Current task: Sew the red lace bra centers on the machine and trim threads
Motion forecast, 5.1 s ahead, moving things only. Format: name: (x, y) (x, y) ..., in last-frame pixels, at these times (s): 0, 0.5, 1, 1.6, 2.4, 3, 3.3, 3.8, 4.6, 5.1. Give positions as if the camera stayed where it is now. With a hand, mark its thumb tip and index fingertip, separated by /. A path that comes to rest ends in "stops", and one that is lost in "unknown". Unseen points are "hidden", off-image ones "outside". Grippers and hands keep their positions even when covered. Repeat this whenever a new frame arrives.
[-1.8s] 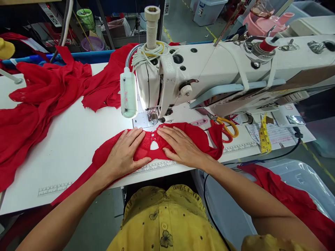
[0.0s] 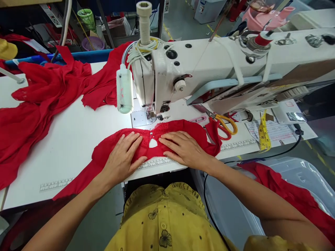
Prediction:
short white measuring tape: hidden (176, 172) (174, 188) (163, 154) (158, 150) (160, 150) stops
left hand: (145, 156)/(145, 137) (165, 205)/(180, 205) (180, 195)/(180, 177) (147, 163)/(148, 157) (145, 159)/(148, 157) (142, 159)/(151, 152) (141, 160)/(151, 153) (143, 160)/(152, 153) (145, 158)/(151, 152) (146, 158)/(152, 151)
right hand: (164, 151)/(158, 140) (185, 178)/(179, 173) (178, 187)/(175, 185) (169, 155)/(172, 162) (167, 147)/(173, 153) (169, 149)/(175, 153) (169, 148)/(173, 153) (169, 148)/(175, 153) (165, 144)/(174, 151) (166, 145)/(175, 152)

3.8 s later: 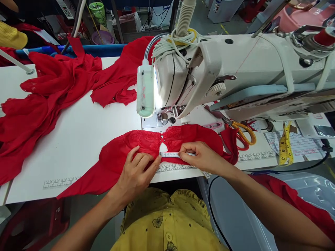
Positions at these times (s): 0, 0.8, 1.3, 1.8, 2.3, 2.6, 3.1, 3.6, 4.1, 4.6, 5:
short white measuring tape: (170, 155) (171, 153) (171, 153) (198, 203) hidden hidden hidden hidden hidden hidden hidden
left hand: (152, 164)/(162, 158) (154, 163)/(162, 157) (155, 163)/(162, 156) (155, 166)/(159, 161) (159, 159)/(155, 136) (159, 160)/(155, 135) (159, 160)/(154, 135) (158, 160)/(154, 135) (158, 161)/(154, 136) (159, 162)/(156, 137) (155, 154)/(156, 127)
right hand: (181, 154)/(187, 160) (177, 149)/(186, 158) (178, 150)/(187, 159) (196, 185)/(194, 188) (169, 159)/(166, 138) (170, 160)/(167, 138) (170, 159)/(166, 137) (170, 159)/(167, 138) (169, 160)/(166, 138) (171, 162)/(167, 142) (179, 149)/(173, 137)

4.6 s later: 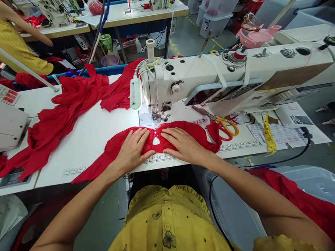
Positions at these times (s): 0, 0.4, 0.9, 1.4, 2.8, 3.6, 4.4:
left hand: (154, 151)/(151, 131) (151, 145)/(150, 123) (150, 155)/(153, 149) (151, 146)/(152, 133) (151, 149)/(150, 130) stops
right hand: (164, 151)/(159, 134) (168, 138)/(164, 130) (156, 149)/(154, 147) (160, 145)/(156, 132) unknown

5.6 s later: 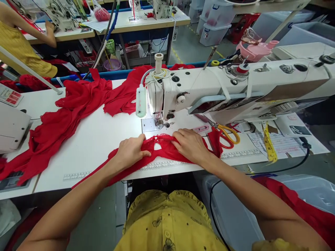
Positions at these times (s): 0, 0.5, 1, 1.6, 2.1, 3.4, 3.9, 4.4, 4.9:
red lace bra: (157, 145) (135, 159) (145, 162) (145, 160) (92, 107) (122, 143) (122, 142) stops
pink thread snips: (200, 129) (200, 129) (200, 129) (200, 129) (196, 130) (147, 152) (147, 151) hidden hidden
left hand: (148, 150)/(143, 142) (129, 140)/(125, 142) (118, 150)/(117, 137) (138, 146)/(138, 148) (96, 92)/(95, 96) (141, 148)/(141, 147) stops
right hand: (173, 139)/(175, 139) (139, 157)/(136, 157) (140, 146)/(144, 151) (142, 150)/(144, 151) (199, 131)/(193, 128) (145, 154)/(151, 161) stops

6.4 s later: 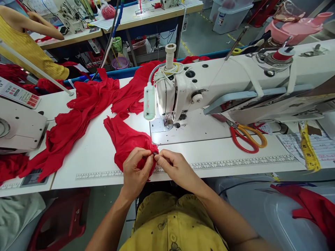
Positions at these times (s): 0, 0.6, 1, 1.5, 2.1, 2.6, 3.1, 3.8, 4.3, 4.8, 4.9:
pink thread snips: hidden (168, 159) (162, 156) (160, 154) (161, 151) (163, 152) (159, 158) (161, 159) (156, 159) hidden hidden
right hand: (156, 156)/(163, 166) (157, 161)/(164, 164) (157, 156)/(154, 155) (151, 156)/(153, 155) (155, 154)/(160, 158) (158, 156)/(158, 156) (155, 160)/(159, 166) (155, 160)/(163, 168) (155, 159)/(157, 168) (154, 160)/(162, 169) (154, 160)/(162, 169)

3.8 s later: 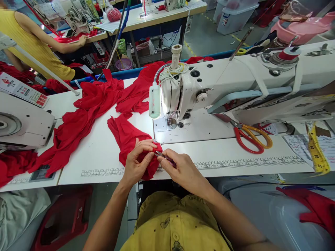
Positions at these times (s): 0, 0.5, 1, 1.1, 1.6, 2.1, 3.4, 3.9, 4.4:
pink thread snips: (164, 157) (160, 156) hidden hidden hidden (169, 157) (166, 154) (165, 154) (168, 151)
left hand: (155, 151)/(155, 153) (155, 154)/(155, 157) (156, 155)/(156, 157) (156, 156)/(156, 157) (156, 156)/(157, 158) (156, 157)/(157, 158) (160, 154)/(159, 156) (160, 154)/(160, 157) (159, 155)/(160, 159)
right hand: (159, 158)/(167, 166) (159, 156)/(161, 166) (158, 157)/(166, 166) (158, 158)/(166, 167) (159, 158)/(164, 166) (160, 158)/(160, 157) (168, 159)/(167, 151) (170, 158)/(168, 155) (163, 155)/(168, 160)

